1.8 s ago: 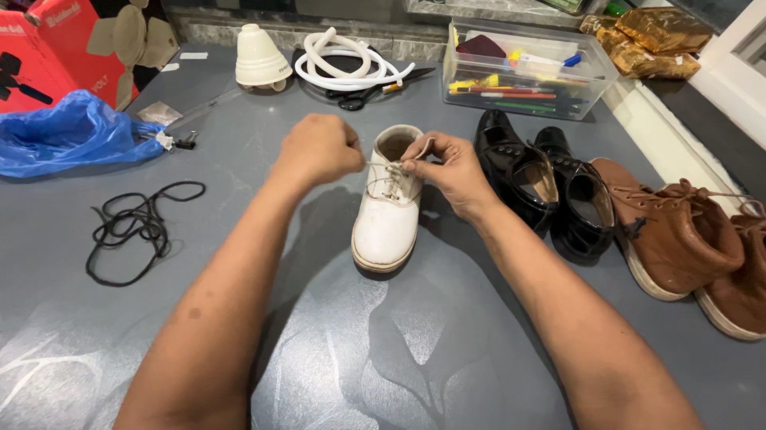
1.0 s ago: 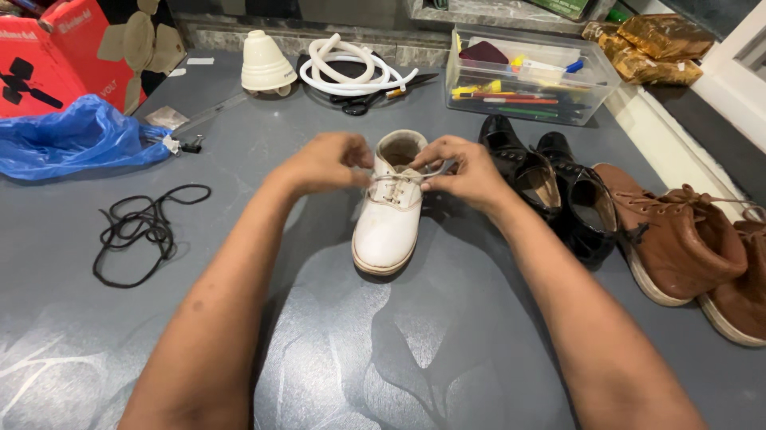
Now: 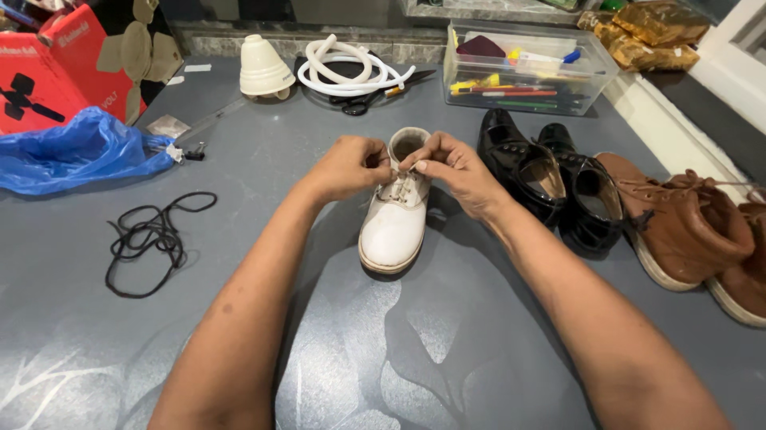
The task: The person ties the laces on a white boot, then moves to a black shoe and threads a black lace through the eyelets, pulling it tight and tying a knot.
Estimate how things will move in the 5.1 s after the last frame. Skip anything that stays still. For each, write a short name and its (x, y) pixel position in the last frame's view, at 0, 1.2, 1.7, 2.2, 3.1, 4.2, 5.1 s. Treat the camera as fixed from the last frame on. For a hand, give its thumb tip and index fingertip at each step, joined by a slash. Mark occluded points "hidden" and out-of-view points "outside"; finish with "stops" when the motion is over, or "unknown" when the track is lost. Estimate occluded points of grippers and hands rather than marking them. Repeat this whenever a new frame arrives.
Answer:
white boot: (395, 209) (403, 213) (411, 213) (406, 210) stops
off-white shoelace: (402, 176) (416, 173) (425, 171) (421, 172) (423, 172) (424, 175) (418, 177)
left hand: (387, 174)/(376, 172) (426, 141)/(431, 131) (413, 157)/(419, 151) (411, 164)/(408, 155) (416, 167)/(410, 162) (417, 182)/(412, 171) (414, 181)/(404, 165)
right hand: (422, 166)/(423, 163) (418, 180)/(414, 167) (433, 163)/(435, 157) (432, 170)/(441, 159) (427, 165)/(434, 162) (437, 172)/(434, 165) (422, 167)/(423, 162)

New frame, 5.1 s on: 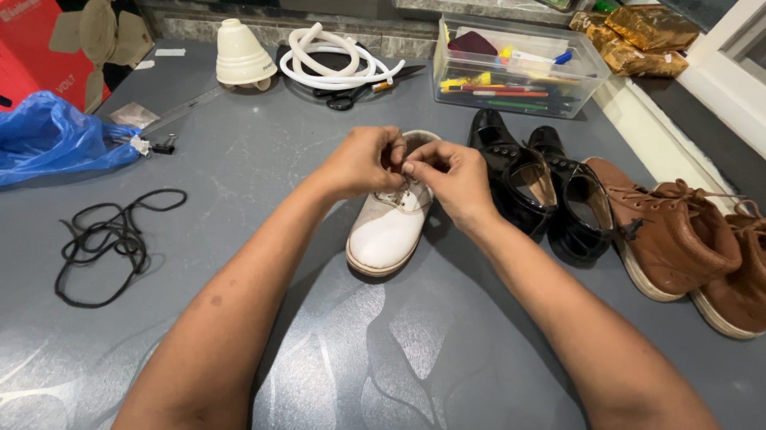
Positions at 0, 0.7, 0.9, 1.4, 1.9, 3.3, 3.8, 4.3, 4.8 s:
left hand: (401, 182)/(391, 165) (399, 180)/(386, 161) (400, 181)/(385, 161) (413, 191)/(397, 167) (402, 185)/(396, 166) (404, 173)/(403, 159) stops
right hand: (410, 167)/(411, 161) (417, 175)/(416, 166) (419, 183)/(417, 170) (417, 174)/(421, 167) (415, 192)/(417, 173) (414, 171)/(419, 165) (416, 178)/(421, 173) (415, 176)/(422, 173) (414, 179)/(428, 183)

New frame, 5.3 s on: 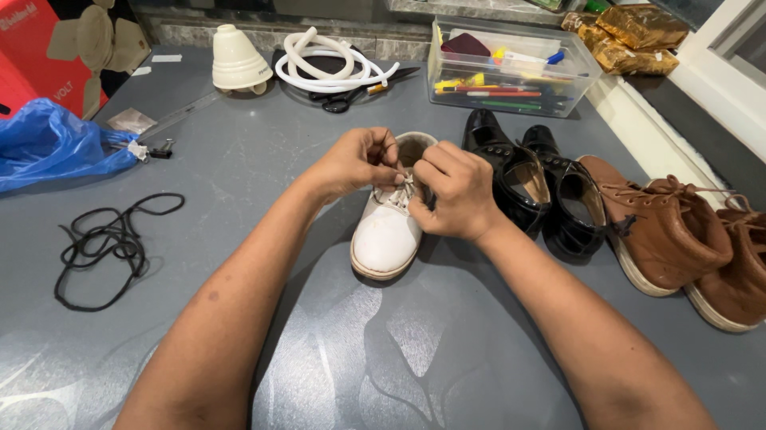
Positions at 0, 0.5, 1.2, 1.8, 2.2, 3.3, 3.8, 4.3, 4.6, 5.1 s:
white boot: (391, 215) (394, 215) (393, 215) (391, 215) (392, 214) (405, 210) (402, 209) (408, 211) (410, 212) (408, 182)
off-white shoelace: (402, 183) (407, 183) (406, 182) (406, 183) (408, 184) (420, 186) stops
left hand: (399, 178)/(392, 162) (399, 179)/(396, 163) (398, 178)/(398, 159) (399, 172)/(393, 161) (396, 172)/(391, 163) (394, 167)/(406, 152) (403, 176)/(410, 159) (406, 179)/(414, 158) (412, 186)/(418, 156) (394, 216)/(414, 129)
right hand: (418, 193)/(428, 181) (421, 184)/(417, 171) (419, 185)/(422, 173) (426, 190)/(429, 179) (427, 194)/(427, 186) (415, 208)/(411, 192) (403, 220)/(422, 171) (411, 221)/(404, 188) (424, 192)/(424, 152) (427, 185)/(425, 115)

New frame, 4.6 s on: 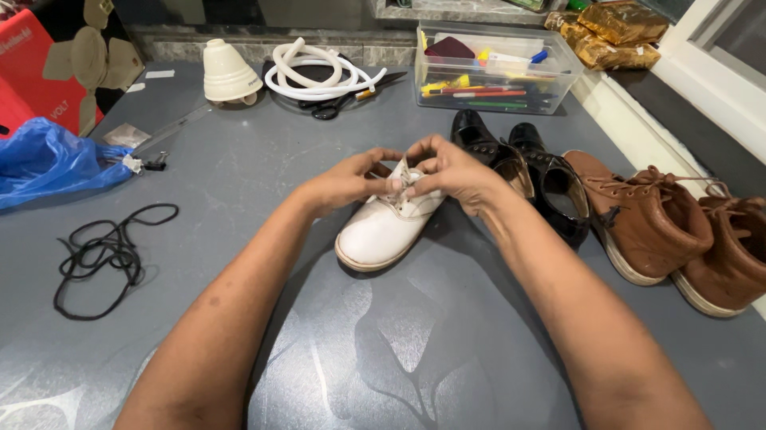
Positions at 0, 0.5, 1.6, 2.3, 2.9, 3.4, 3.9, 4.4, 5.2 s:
white boot: (393, 214) (386, 185) (542, 86) (678, 134) (638, 184) (559, 208) stops
off-white shoelace: (401, 191) (396, 189) (559, 80) (716, 123) (651, 155) (560, 178) stops
glossy black shoe: (493, 156) (493, 156) (493, 156) (516, 167) (461, 147) (412, 153) (407, 166) (394, 198) (399, 202)
glossy black shoe: (552, 185) (552, 185) (552, 185) (591, 187) (542, 172) (477, 177) stops
black shoelace: (105, 250) (105, 250) (105, 250) (105, 250) (105, 250) (105, 250) (130, 246) (115, 261) (234, 238)
left hand: (398, 189)/(404, 159) (381, 219)/(397, 133) (416, 174)/(419, 121) (581, 245)/(579, 214) (505, 209)/(516, 175) (286, 188)/(285, 178) (203, 203)/(186, 192) (198, 203)/(198, 199) (277, 130)/(273, 132)
right hand: (410, 195)/(409, 155) (412, 187)/(407, 119) (550, 105)/(569, 57) (683, 139)/(702, 117) (620, 171)/(637, 139) (419, 205)/(439, 179) (410, 214)/(426, 191) (381, 148)/(388, 138) (381, 135)/(374, 138)

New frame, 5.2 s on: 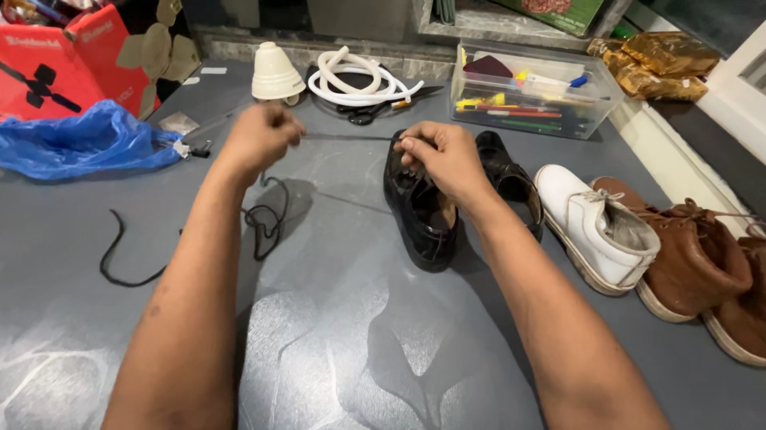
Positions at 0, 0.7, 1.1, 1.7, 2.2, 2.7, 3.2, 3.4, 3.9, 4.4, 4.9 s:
glossy black shoe: (420, 203) (420, 203) (414, 199) (401, 202) (398, 202) (398, 202) (396, 203) (395, 202) (396, 205) stops
black shoelace: (254, 222) (236, 216) (233, 217) (226, 217) (219, 217) stops
left hand: (306, 127)/(303, 129) (393, 150)/(390, 148) (373, 164)/(368, 163) (384, 160)/(375, 160) (382, 156)/(373, 158) (382, 154)/(375, 156) (379, 157)/(375, 161) (375, 158)/(378, 163) (382, 158)/(383, 163) (385, 160)/(387, 163) (387, 164)/(389, 165)
right hand: (405, 139)/(398, 141) (396, 131)/(406, 161) (425, 171)/(437, 163) (414, 141)/(406, 146) (408, 142)/(403, 146) (405, 144)/(401, 149) (400, 143)/(394, 154) (387, 156)/(386, 149) (392, 163)/(393, 152) (398, 162)/(395, 153) (392, 160)/(397, 157)

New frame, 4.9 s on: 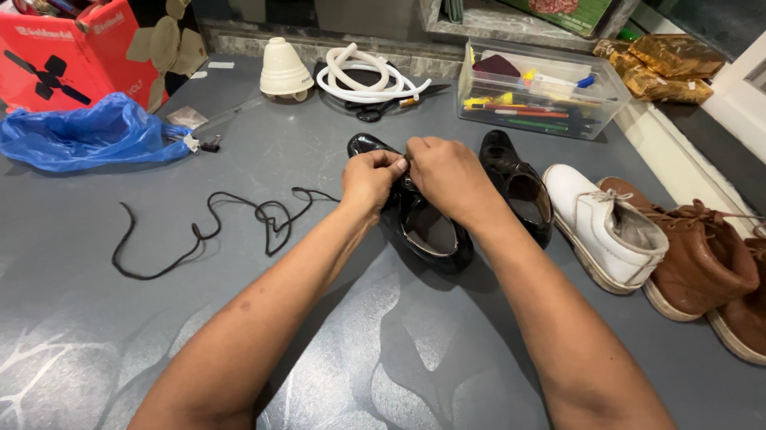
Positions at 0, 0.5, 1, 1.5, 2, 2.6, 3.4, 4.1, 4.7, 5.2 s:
glossy black shoe: (418, 209) (422, 212) (427, 218) (437, 221) (437, 219) (439, 222) stops
black shoelace: (261, 213) (261, 213) (257, 214) (263, 219) (293, 215) (309, 224) (281, 214) stops
left hand: (404, 162)/(405, 164) (413, 168)/(412, 167) (421, 171)/(415, 173) (421, 196)/(420, 188) (406, 195)/(393, 186) (367, 145)/(368, 165) (405, 151)/(410, 134) (408, 150)/(404, 141) (409, 211)/(418, 183) (401, 209)/(394, 189)
right hand: (412, 159)/(417, 156) (425, 161)/(431, 156) (437, 170)/(442, 162) (464, 138)/(454, 146) (541, 97)/(545, 100) (426, 156)/(420, 153) (415, 165)/(403, 138) (424, 158)/(420, 152) (431, 165)/(433, 155) (420, 189)/(415, 181)

